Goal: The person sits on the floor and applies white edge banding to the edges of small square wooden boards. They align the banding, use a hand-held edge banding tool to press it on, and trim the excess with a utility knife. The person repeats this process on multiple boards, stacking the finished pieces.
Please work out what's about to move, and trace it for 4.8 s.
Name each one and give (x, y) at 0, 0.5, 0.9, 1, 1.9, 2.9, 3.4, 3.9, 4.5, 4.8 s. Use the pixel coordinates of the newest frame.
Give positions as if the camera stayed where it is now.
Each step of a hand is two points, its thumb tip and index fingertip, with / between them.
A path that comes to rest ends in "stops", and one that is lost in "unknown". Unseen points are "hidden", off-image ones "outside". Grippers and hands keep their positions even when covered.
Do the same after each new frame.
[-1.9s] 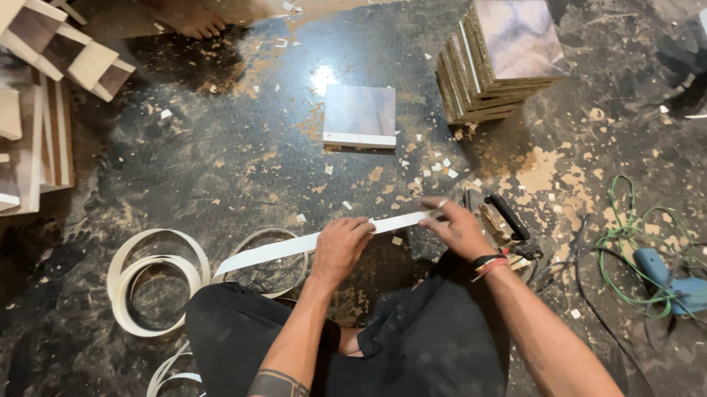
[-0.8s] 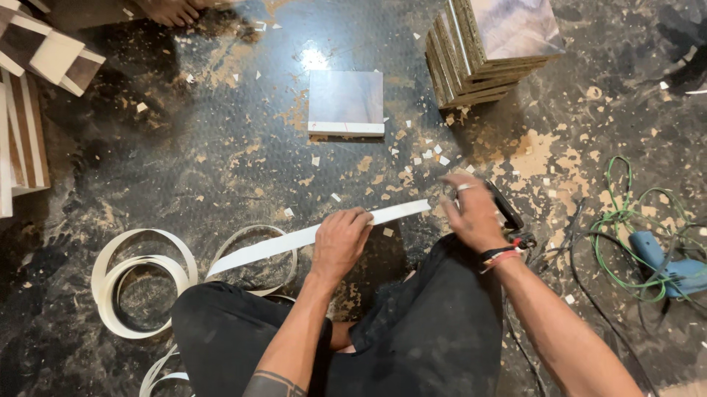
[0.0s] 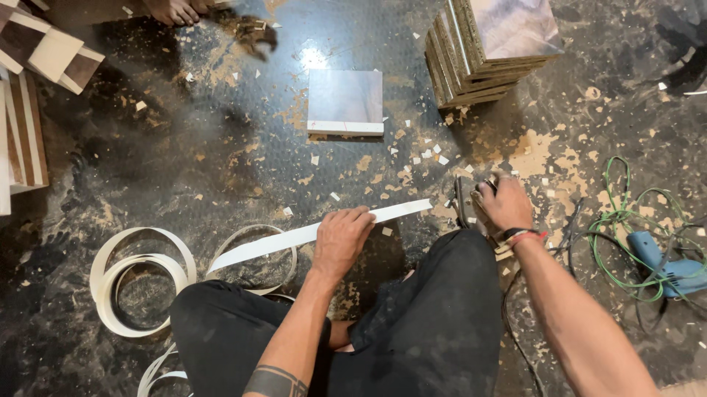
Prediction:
black-handled clothes iron: (473, 207) (500, 205) (465, 201) (437, 204) (368, 213) (368, 210) (356, 212) stops
long white edge banding strip: (265, 245) (266, 244) (267, 244) (268, 245) (254, 246) (251, 246) (254, 247) (262, 252) (261, 244) (245, 251)
square laminated board with white edge: (384, 215) (389, 213) (389, 212) (389, 212) (349, 221) (349, 218) (345, 218) hidden hidden hidden
left hand: (371, 226)/(371, 217) (374, 224)/(373, 218) (375, 222)/(375, 219) (373, 221)/(377, 216) (339, 230)/(335, 223) (340, 228)/(335, 220) (337, 217)/(329, 214) (347, 213)/(338, 211) (340, 204)/(335, 190) (322, 224)/(323, 204)
right hand: (477, 182)/(490, 171) (510, 176)/(519, 172) (471, 164)/(476, 157) (438, 168)/(445, 159) (365, 184)/(378, 174) (365, 178)/(379, 167) (353, 177)/(370, 169) stops

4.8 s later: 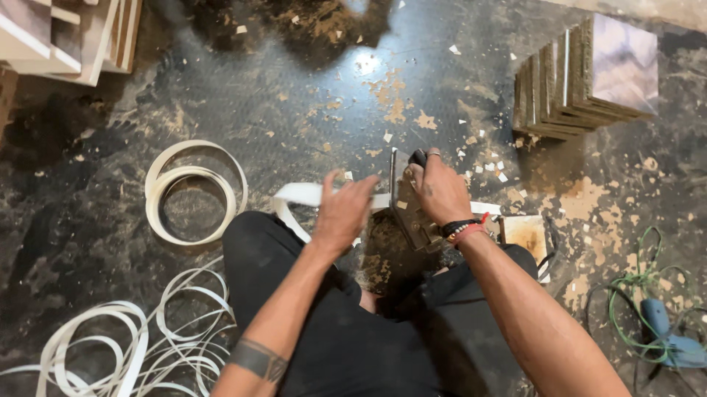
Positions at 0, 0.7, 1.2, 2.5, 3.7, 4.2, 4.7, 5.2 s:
black-handled clothes iron: (411, 198) (406, 194) (424, 198) (573, 323) (547, 231) stops
long white edge banding strip: (296, 194) (289, 176) stops
square laminated board with white edge: hidden hidden (393, 202) (400, 200) (410, 211) (431, 212) (430, 215) (410, 214)
left hand: (369, 196)/(377, 178) (355, 215)/(356, 201) (384, 214)/(381, 198) (358, 203)/(356, 196) (373, 215)/(372, 207) (369, 215)/(372, 207) (413, 219)/(430, 191) (386, 222)/(378, 175)
right hand: (415, 163)/(430, 160) (407, 166)/(421, 165) (424, 171)/(442, 169) (577, 293)/(592, 287) (423, 178)/(425, 179) (374, 196)/(380, 166) (445, 197)/(452, 179) (446, 199)/(447, 184)

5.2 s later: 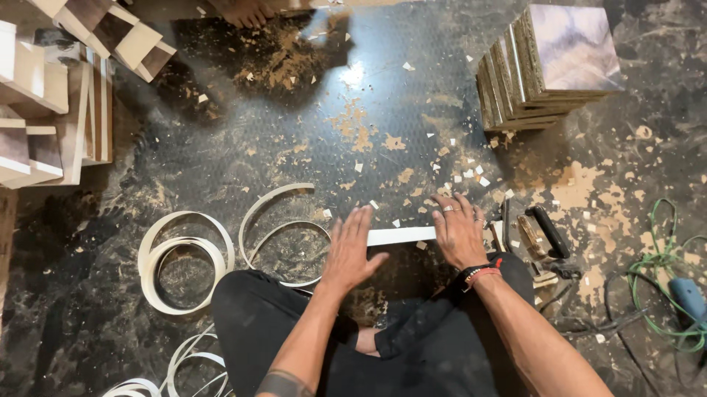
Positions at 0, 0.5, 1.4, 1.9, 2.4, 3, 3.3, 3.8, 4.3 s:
square laminated board with white edge: (402, 236) (424, 240) (419, 239) (399, 243) (403, 237) (400, 238) (405, 238) (402, 257) (361, 43)
small white banding offcut: hidden hidden hidden hidden hidden (438, 233) (402, 82) stops
left hand: (380, 249)/(362, 204) (357, 213)/(354, 207) (351, 216)/(355, 216) (353, 218)/(358, 219) (354, 214)/(358, 215) (357, 214)/(361, 215) (358, 214)/(363, 215) (367, 247)/(367, 242) (331, 280)/(319, 264)
right hand: (436, 213)/(435, 197) (364, 210)/(374, 210) (355, 219)/(360, 206) (439, 188)/(413, 193) (452, 227)/(449, 227) (438, 241)/(442, 226) (481, 202)/(495, 185) (435, 247)/(430, 245) (408, 185)/(409, 178)

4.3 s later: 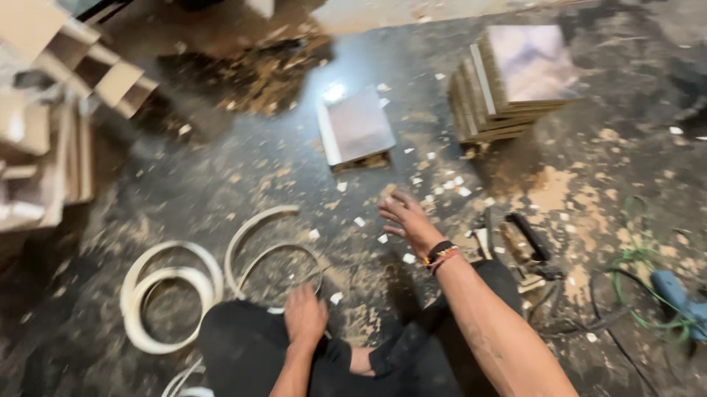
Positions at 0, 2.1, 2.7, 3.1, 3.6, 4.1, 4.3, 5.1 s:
purple-veined square boards: (532, 64) (363, 212) (360, 219) (360, 219) hidden hidden hidden hidden
swirl-grained square boards: hidden (510, 78) (505, 89) (498, 109) (363, 208) (353, 216) (351, 218) (358, 216)
square boards with white stripe: hidden hidden hidden hidden (496, 98) (493, 98) (492, 100) (470, 142)
left hand: (325, 301)/(312, 285) (348, 273)/(348, 229) (343, 284)/(345, 234) (335, 276)/(350, 234) (325, 224)/(303, 209) (342, 244)/(311, 209) (338, 247)/(307, 212) (345, 244)/(318, 214)
right hand: (394, 200)/(394, 193) (457, 154)/(446, 159) (490, 106)/(484, 117) (487, 137)/(477, 139) (389, 222)/(400, 204) (485, 121)/(470, 140) (483, 115)/(470, 128) (473, 171)/(460, 175)

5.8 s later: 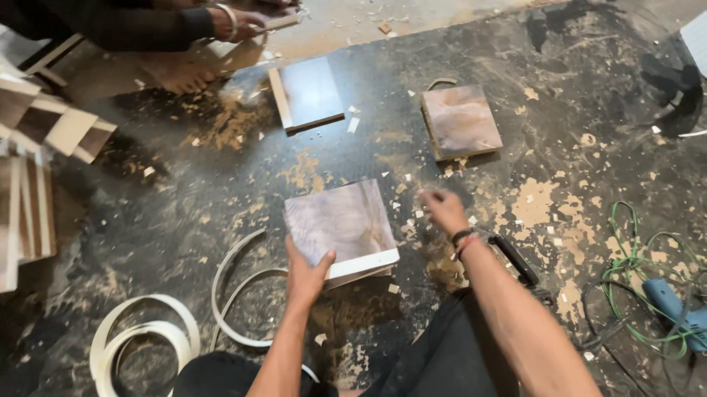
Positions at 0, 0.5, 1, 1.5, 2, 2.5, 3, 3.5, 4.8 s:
long white edge banding strip: (241, 285) (241, 285) (241, 285) (241, 285) (241, 285) (241, 285) (241, 285) (236, 279) (227, 314)
square boards with white stripe: (340, 229) (344, 222) (348, 213) (342, 224) (331, 244) (287, 277) stops
brown marbled square board: (461, 121) (460, 121) (433, 141) (416, 189) (428, 109) stops
orange-streaked square board: hidden hidden hidden hidden (449, 163) (373, 203) (372, 209) (365, 212) (368, 289)
left hand: (332, 252)/(286, 234) (320, 273)/(274, 252) (319, 275)/(271, 256) (332, 259)/(286, 238) (343, 234)/(310, 221) (326, 337)/(330, 333) (310, 312)/(310, 306) (272, 293)/(270, 275) (262, 335)/(253, 317)
right hand: (415, 187)/(419, 193) (473, 140)/(499, 139) (445, 166)/(451, 143) (431, 202)/(444, 193) (473, 188)/(472, 186) (399, 218)/(423, 191) (347, 272)/(359, 226) (366, 272)/(349, 241) (413, 299)/(404, 272)

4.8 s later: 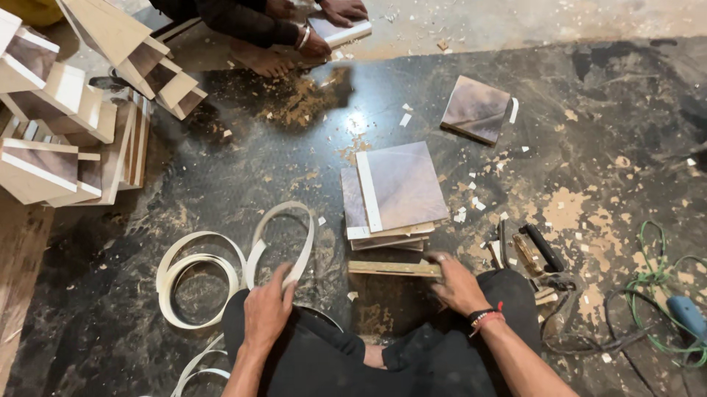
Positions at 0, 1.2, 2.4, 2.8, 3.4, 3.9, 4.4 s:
long white edge banding strip: (282, 243) (295, 206) (309, 204) (309, 204) (298, 220) (298, 227) (296, 252)
orange-streaked square board: (393, 268) (381, 263) (384, 272) (386, 266) (379, 272) (379, 273) (391, 267)
left hand: (295, 286)/(289, 269) (318, 259)/(312, 237) (342, 251)/(331, 236) (342, 249)/(331, 234) (347, 249)/(336, 235) (337, 252)/(325, 239) (324, 276)/(312, 260)
right hand: (435, 283)/(429, 257) (418, 262)/(403, 246) (385, 290)/(386, 261) (379, 290)/(383, 265) (404, 276)/(406, 251) (420, 276)/(419, 247) (427, 265)/(414, 251)

